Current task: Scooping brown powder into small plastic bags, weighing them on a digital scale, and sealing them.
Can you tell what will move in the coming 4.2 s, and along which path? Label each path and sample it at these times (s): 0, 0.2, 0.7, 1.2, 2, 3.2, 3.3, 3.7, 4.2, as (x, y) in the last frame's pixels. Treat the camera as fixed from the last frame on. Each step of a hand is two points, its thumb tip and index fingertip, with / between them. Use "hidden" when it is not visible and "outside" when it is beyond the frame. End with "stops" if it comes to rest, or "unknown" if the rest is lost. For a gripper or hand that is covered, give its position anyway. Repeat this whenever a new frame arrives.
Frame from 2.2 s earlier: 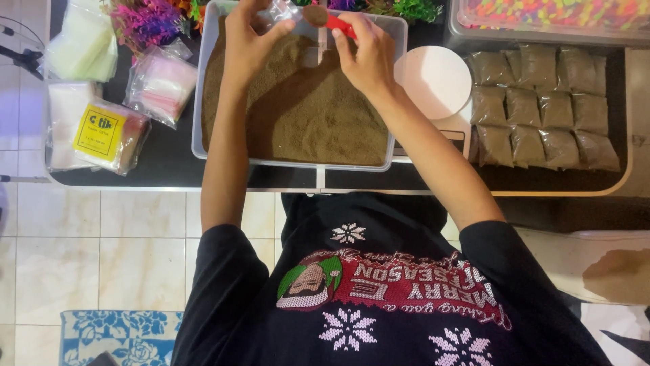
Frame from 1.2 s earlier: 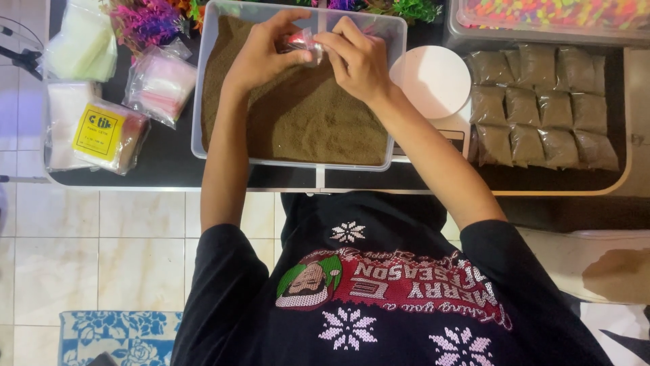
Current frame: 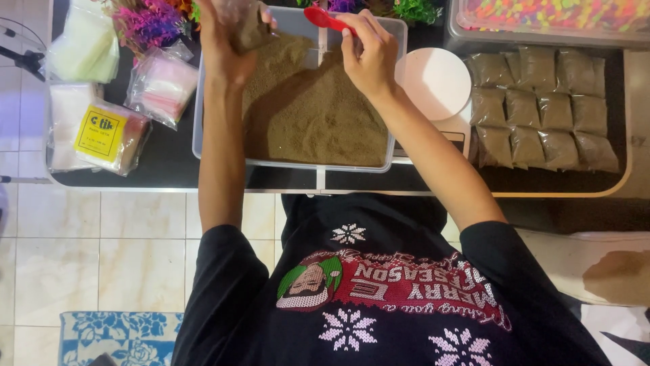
red plastic measuring scoop: (329, 22) (328, 23) (326, 25) (319, 38) (316, 60) (315, 72) (314, 76) (318, 80) (319, 81)
small clear plastic bag with brown powder: (247, 25) (237, 24) (216, 22) (235, 27) (244, 23) (249, 23) stops
left hand: outside (178, 1)/outside (149, 6)/outside (197, 15)/outside (219, 23)/outside (226, 28)/outside stops
right hand: (348, 25)/(336, 16) (348, 27)/(336, 18) (342, 29)/(332, 21) (337, 39)/(326, 36) (334, 65)/(325, 62) (337, 68)/(317, 69) (335, 69)/(316, 71) (330, 68)/(319, 75) (333, 66)/(331, 78)

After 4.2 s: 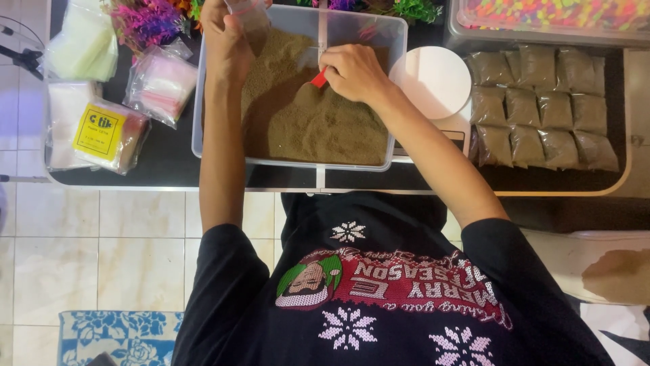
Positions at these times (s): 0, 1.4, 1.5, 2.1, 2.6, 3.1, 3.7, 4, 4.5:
red plastic measuring scoop: (319, 80) (369, 91) (384, 101) (398, 105) (374, 116) (391, 98) (386, 66) (376, 36) (357, 46)
small clear plastic bag with brown powder: (250, 22) (322, 101) (336, 113) (350, 118) (349, 117) (351, 113) (336, 100) (333, 105) (325, 101)
left hand: (229, 26)/outside (334, 125)/(323, 82) (349, 134)/(336, 94) (364, 140)/(348, 96) (368, 139)/(350, 90) (370, 134)/(352, 85) (349, 113)/(346, 107) (347, 114)/(342, 108) (329, 105)/(330, 100)
right hand: (333, 65)/(331, 77) (390, 83)/(378, 81) (407, 92)/(397, 88) (428, 105)/(425, 99) (392, 119)/(388, 111) (406, 112)/(410, 109) (408, 70)/(403, 63) (396, 34)/(389, 32) (385, 57)/(382, 52)

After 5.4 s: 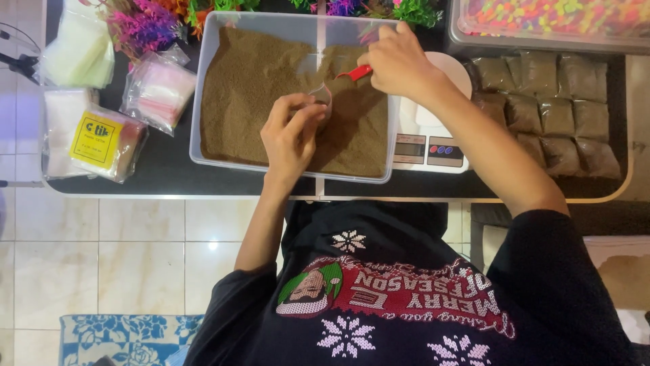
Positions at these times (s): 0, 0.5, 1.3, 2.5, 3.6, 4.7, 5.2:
red plastic measuring scoop: (356, 74) (373, 87) (372, 89) (374, 77) (340, 74) (335, 63) (371, 44)
right hand: (379, 70)/(358, 62) (387, 82)/(367, 84) (389, 71)/(371, 80) (396, 47)/(383, 66) (357, 62)/(354, 61) (352, 43)/(349, 52) (382, 38)/(377, 34)

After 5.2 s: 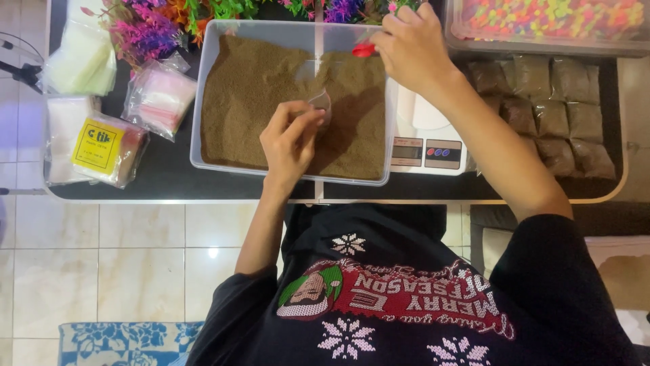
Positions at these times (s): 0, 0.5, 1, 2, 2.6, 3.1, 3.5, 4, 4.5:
red plastic measuring scoop: (367, 49) (359, 80) (358, 89) (350, 87) (352, 95) (352, 93) (354, 87) (351, 63) (336, 82)
right hand: (378, 43)/(373, 39) (369, 70)/(367, 71) (361, 78)/(357, 82) (369, 80)/(356, 71) (361, 89)/(357, 94) (363, 80)/(355, 85) (367, 69)/(364, 76) (370, 45)/(359, 51) (350, 71)/(342, 67)

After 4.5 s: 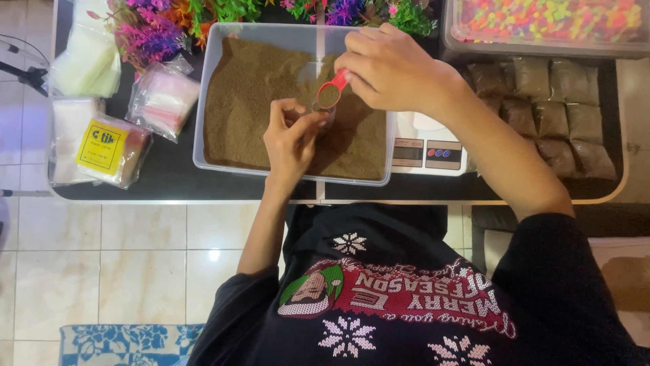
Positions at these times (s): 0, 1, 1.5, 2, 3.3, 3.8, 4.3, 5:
red plastic measuring scoop: (336, 84) (327, 87) (362, 59) (352, 87) (361, 94) (363, 85) (334, 82) (332, 80)
right hand: (350, 73)/(342, 70) (345, 62)/(340, 73) (382, 57)/(370, 42) (367, 87)/(354, 87) (367, 87)/(362, 91) (367, 75)/(372, 80) (342, 70)/(352, 74) (342, 68)/(345, 64)

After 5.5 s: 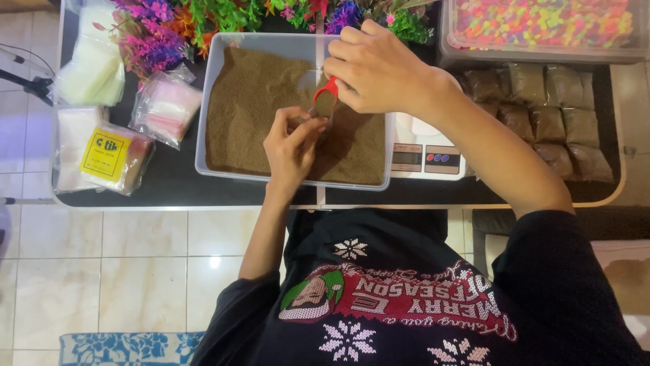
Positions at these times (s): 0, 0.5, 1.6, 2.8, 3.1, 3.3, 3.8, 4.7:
red plastic measuring scoop: (330, 89) (327, 92) (346, 72) (353, 109) (354, 108) (355, 106) (360, 96) (331, 92)
right hand: (337, 78)/(342, 73) (333, 80)/(342, 78) (363, 71)/(355, 60) (360, 106)/(346, 104) (363, 104)/(355, 104) (363, 99)/(353, 101) (365, 86)/(363, 93) (337, 84)/(339, 81)

